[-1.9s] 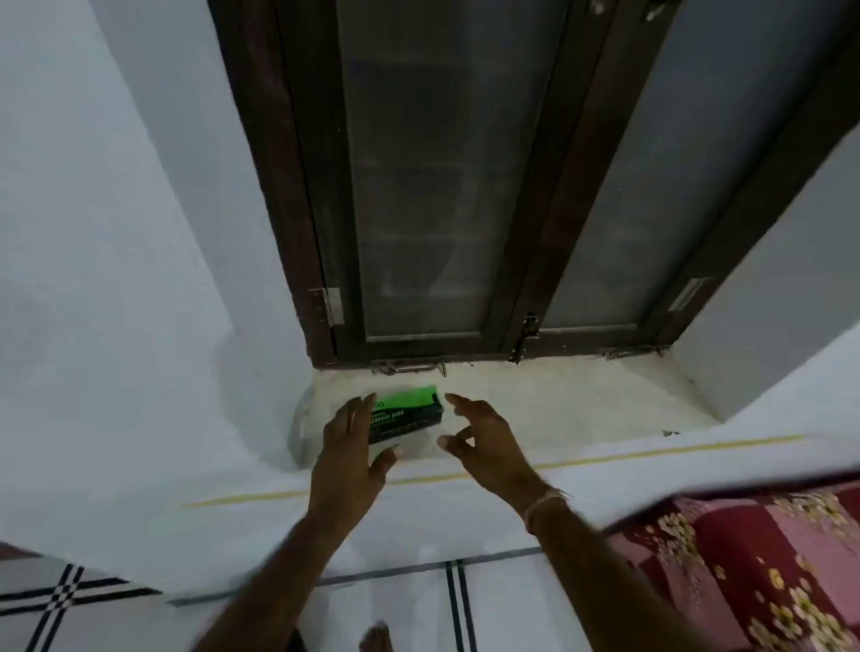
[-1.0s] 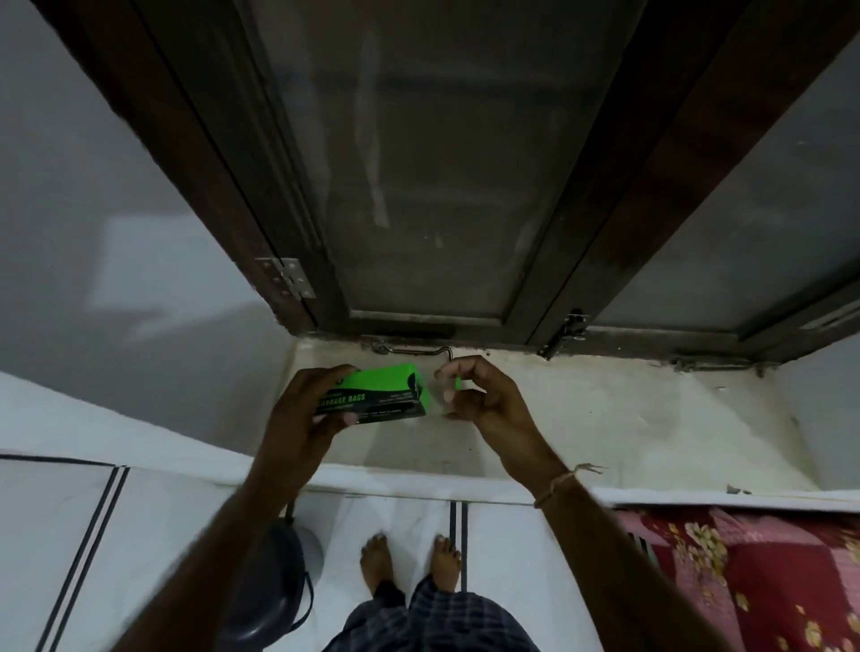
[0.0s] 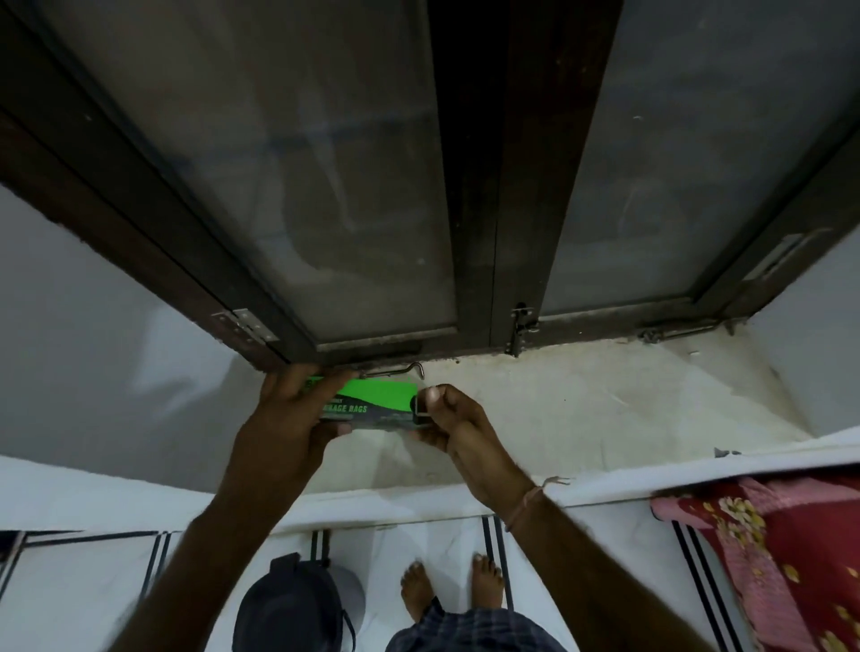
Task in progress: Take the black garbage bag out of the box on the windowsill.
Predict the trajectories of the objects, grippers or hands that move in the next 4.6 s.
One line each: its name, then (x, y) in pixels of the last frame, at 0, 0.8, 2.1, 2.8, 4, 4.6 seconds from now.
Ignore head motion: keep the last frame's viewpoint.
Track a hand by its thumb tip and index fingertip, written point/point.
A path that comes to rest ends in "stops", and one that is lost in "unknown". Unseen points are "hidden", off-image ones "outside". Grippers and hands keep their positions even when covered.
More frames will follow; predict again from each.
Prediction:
green and black garbage bag box: (363, 402) (348, 420) (335, 424) stops
roll of black garbage bags: (421, 405) (447, 405) (324, 508) (288, 537) (279, 539) (263, 544)
black garbage bag: hidden hidden hidden (360, 516) (338, 521) (327, 539)
left hand: (343, 431)/(347, 378) (327, 454)/(323, 403) (307, 459)/(345, 443) (271, 497)/(315, 481) (262, 488)/(314, 472) (258, 493)/(307, 474)
right hand: (432, 392)/(410, 402) (469, 405)/(464, 396) (337, 448)/(344, 449) (361, 466)/(351, 467) (332, 462)/(323, 461) (301, 481)/(299, 489)

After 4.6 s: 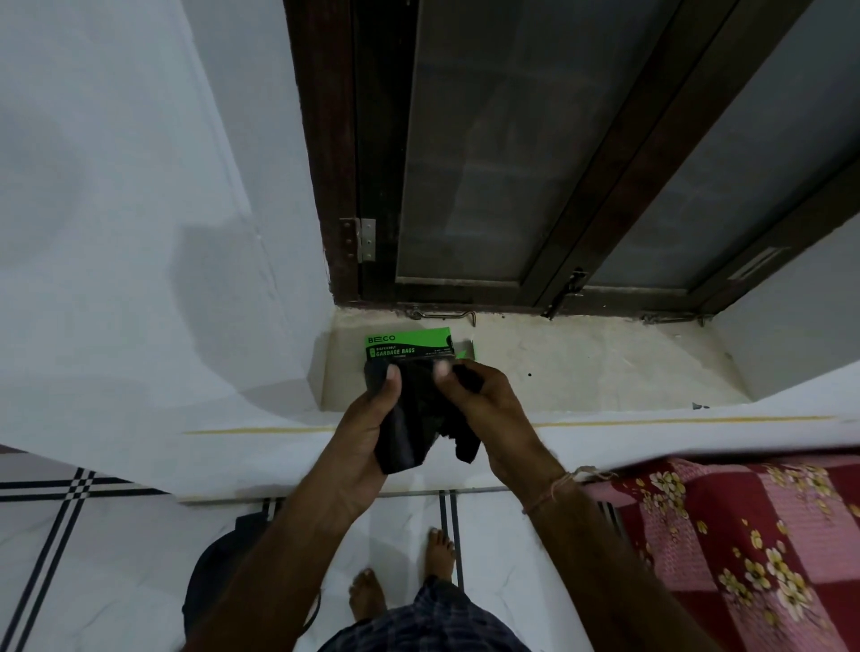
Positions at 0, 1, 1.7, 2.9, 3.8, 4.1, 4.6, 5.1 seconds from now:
green and black garbage bag box: (408, 348) (408, 348) (408, 348) (408, 348) (438, 346) stops
roll of black garbage bags: (392, 418) (413, 421) (468, 398) (467, 365) (486, 335) hidden hidden hidden
black garbage bag: (457, 414) (472, 412) (502, 394) (524, 431) (530, 374) (520, 356) (517, 363) (513, 362)
left hand: (397, 371)/(426, 367) (416, 368)/(444, 370) (471, 355)/(477, 350) (465, 322)/(458, 341) (446, 360)/(423, 332) (445, 362)/(420, 335) (437, 368)/(416, 335) (435, 374)/(418, 337)
right hand: (439, 363)/(426, 375) (456, 374)/(447, 368) (484, 357)/(485, 356) (490, 367)/(472, 362) (505, 338)/(499, 327) (493, 345)/(490, 335) (489, 353)/(492, 336) (487, 355)/(483, 332)

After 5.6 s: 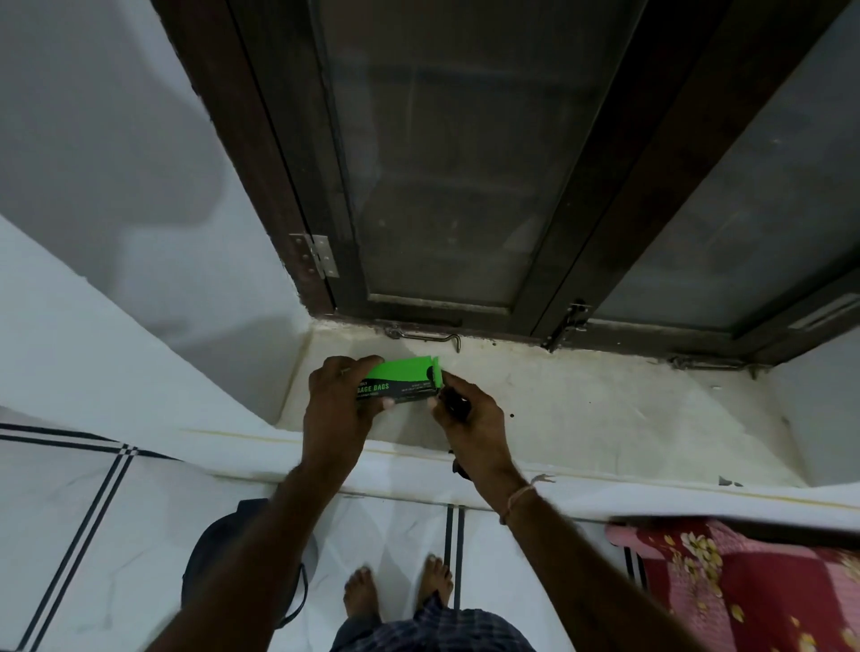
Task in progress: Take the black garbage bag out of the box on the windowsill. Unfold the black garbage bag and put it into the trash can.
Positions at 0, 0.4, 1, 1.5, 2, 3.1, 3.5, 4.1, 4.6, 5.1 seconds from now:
black garbage bag: (457, 409) (466, 416) (471, 415) (419, 455) (215, 565) outside outside outside outside outside
left hand: (389, 400)/(377, 361) (395, 409)/(385, 371) (398, 409)/(382, 361) (427, 432)/(424, 416) (190, 528)/(221, 520) outside outside outside outside outside
right hand: (432, 400)/(440, 370) (447, 403)/(445, 387) (448, 403)/(449, 388) (438, 398)/(407, 397) (219, 533)/(240, 551) outside outside outside outside outside

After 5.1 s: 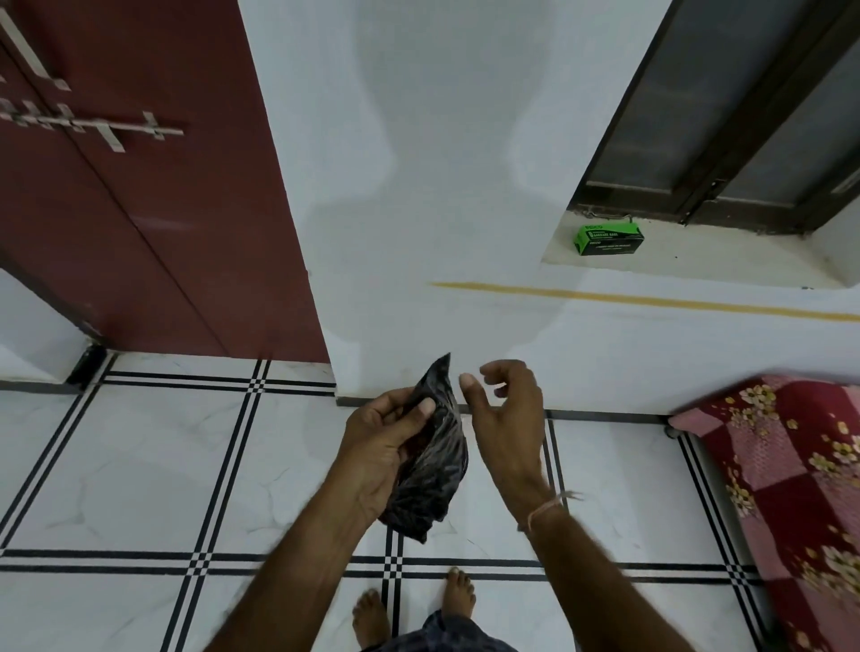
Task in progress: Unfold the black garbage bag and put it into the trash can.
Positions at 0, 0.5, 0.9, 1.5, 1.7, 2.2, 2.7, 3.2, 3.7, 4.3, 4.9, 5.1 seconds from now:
black garbage bag: (430, 454) (436, 423) (440, 440) (443, 452) (441, 452) (445, 429) (429, 420) (446, 267) (417, 458) (423, 456) (417, 433) (419, 431)
left hand: (432, 408)/(434, 393) (405, 395)/(422, 397) (381, 413)/(384, 408) (446, 391)/(452, 394) (433, 385)/(447, 399) (347, 392)/(386, 392) (363, 414)/(372, 420) (385, 326)/(393, 332) (341, 441)/(349, 432) (354, 442)/(366, 445) (416, 429)/(421, 434) (419, 429)/(429, 425)
right hand: (464, 375)/(479, 377) (473, 378)/(459, 397) (487, 355)/(475, 377) (462, 364)/(468, 382) (437, 408)/(444, 418) (512, 386)/(488, 397) (508, 376)/(494, 367) (476, 333)/(486, 294) (495, 423)/(483, 425) (492, 414)/(485, 409) (453, 414)/(445, 414) (462, 418)/(449, 417)

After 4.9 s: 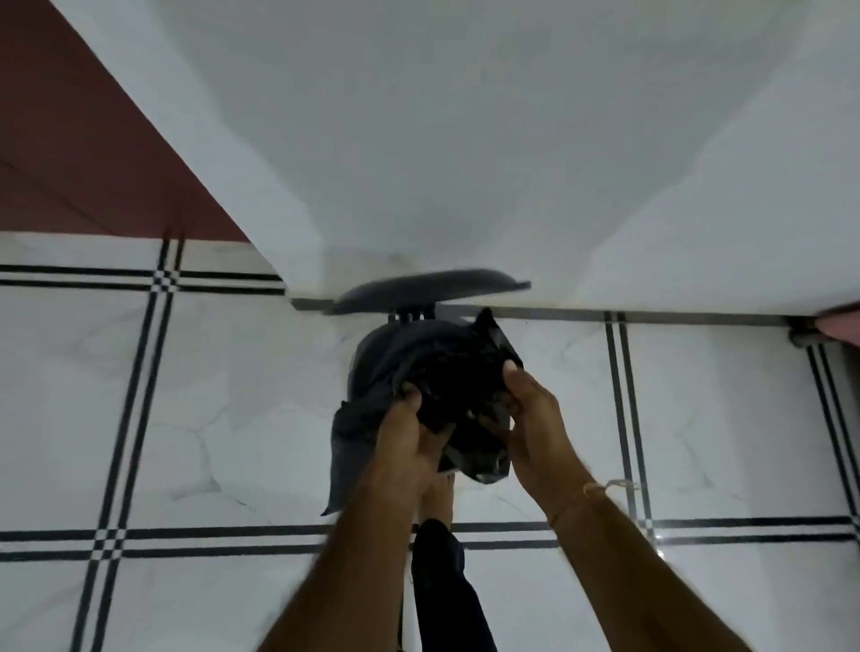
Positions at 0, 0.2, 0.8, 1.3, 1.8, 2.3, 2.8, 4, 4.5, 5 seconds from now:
black garbage bag: (423, 397) (426, 381) (443, 379) (431, 385) (430, 399) (434, 405) (419, 396) (427, 381) (426, 372) (429, 382)
left hand: (420, 385)/(431, 387) (427, 373)/(446, 364) (448, 395)/(459, 398) (358, 380)/(377, 378) (379, 381)/(402, 379) (414, 386)/(426, 387) (358, 357)/(374, 357) (365, 325)/(372, 339) unknown
right hand: (505, 363)/(483, 359) (517, 360)/(490, 357) (540, 366)/(507, 362) (514, 369)/(497, 369) (473, 392)/(476, 366) (416, 395)/(410, 367) (458, 348)/(465, 367) (497, 315)/(492, 336) (481, 336)/(482, 337) (505, 374)/(505, 374)

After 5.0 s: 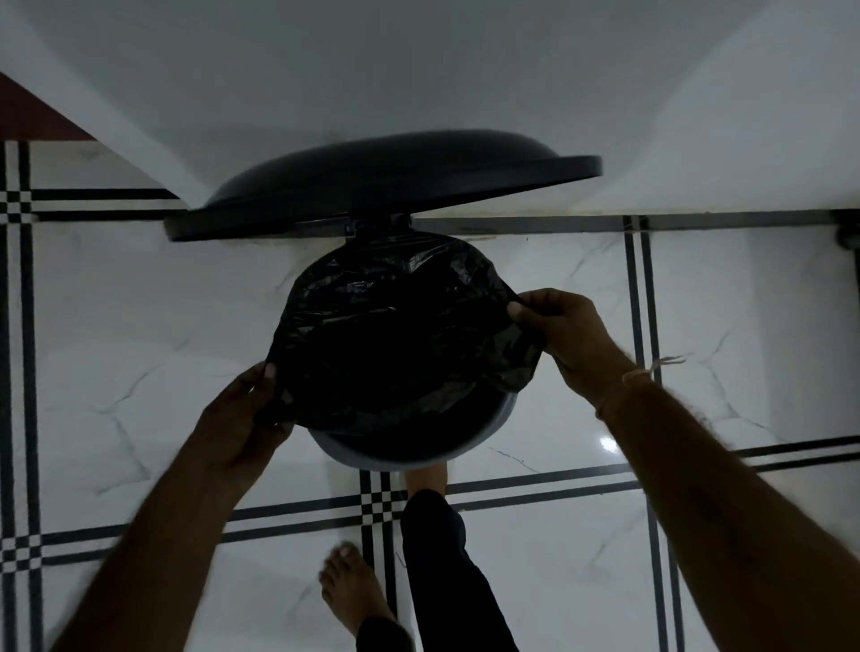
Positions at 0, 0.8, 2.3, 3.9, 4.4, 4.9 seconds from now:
left hand: (276, 359)/(288, 360) (311, 427)/(306, 425) (291, 394)/(312, 400) (276, 334)/(307, 343) (279, 333)/(311, 328) (270, 347)/(303, 345)
right hand: (512, 312)/(512, 312) (542, 369)/(529, 383) (511, 369)/(490, 373) unknown

